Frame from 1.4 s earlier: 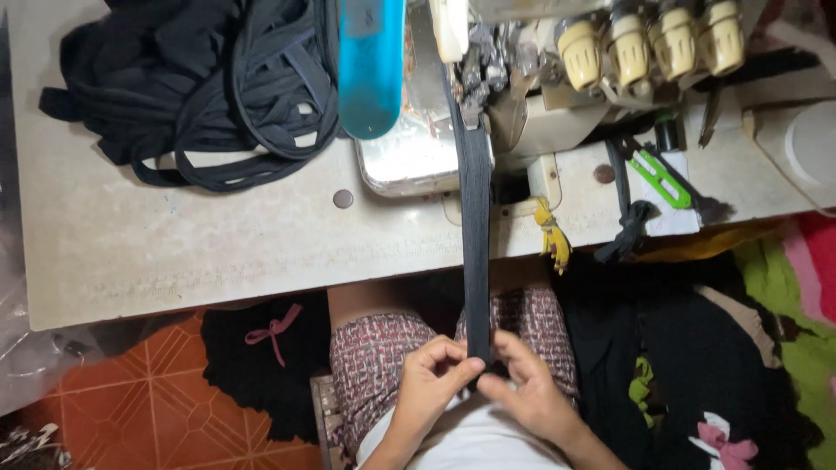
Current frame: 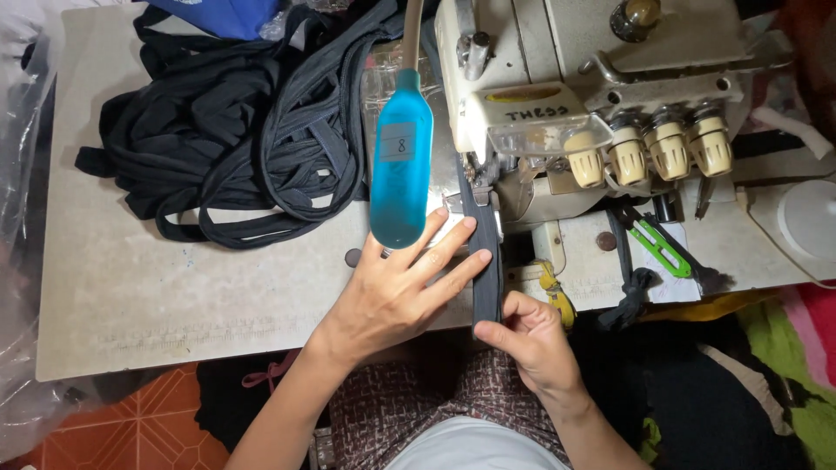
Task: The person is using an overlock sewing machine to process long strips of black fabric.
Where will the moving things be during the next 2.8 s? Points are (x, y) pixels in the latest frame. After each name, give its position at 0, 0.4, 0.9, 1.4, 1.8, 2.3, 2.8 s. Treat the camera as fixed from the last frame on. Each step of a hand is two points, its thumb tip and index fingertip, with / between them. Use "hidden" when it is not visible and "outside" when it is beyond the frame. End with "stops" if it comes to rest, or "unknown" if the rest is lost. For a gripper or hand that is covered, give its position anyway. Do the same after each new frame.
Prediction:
folded black fabric strip: (483, 255) (485, 232) (471, 203) (382, 149) (311, 106) (301, 122) (301, 122)
wide black fabric strip: hidden hidden hidden hidden hidden (622, 420) (494, 397)
left hand: (455, 272)/(485, 256) (440, 283)/(483, 245) (452, 262)/(487, 223) (410, 217)/(412, 188) (393, 107)/(378, 101) (350, 352)/(356, 335) (400, 423)/(390, 414)
right hand: (478, 328)/(491, 326) (494, 271)/(491, 292) (506, 216)/(506, 265) (573, 329)/(573, 371) (605, 444)/(611, 440) (625, 441)/(631, 442) (611, 373)/(604, 351)

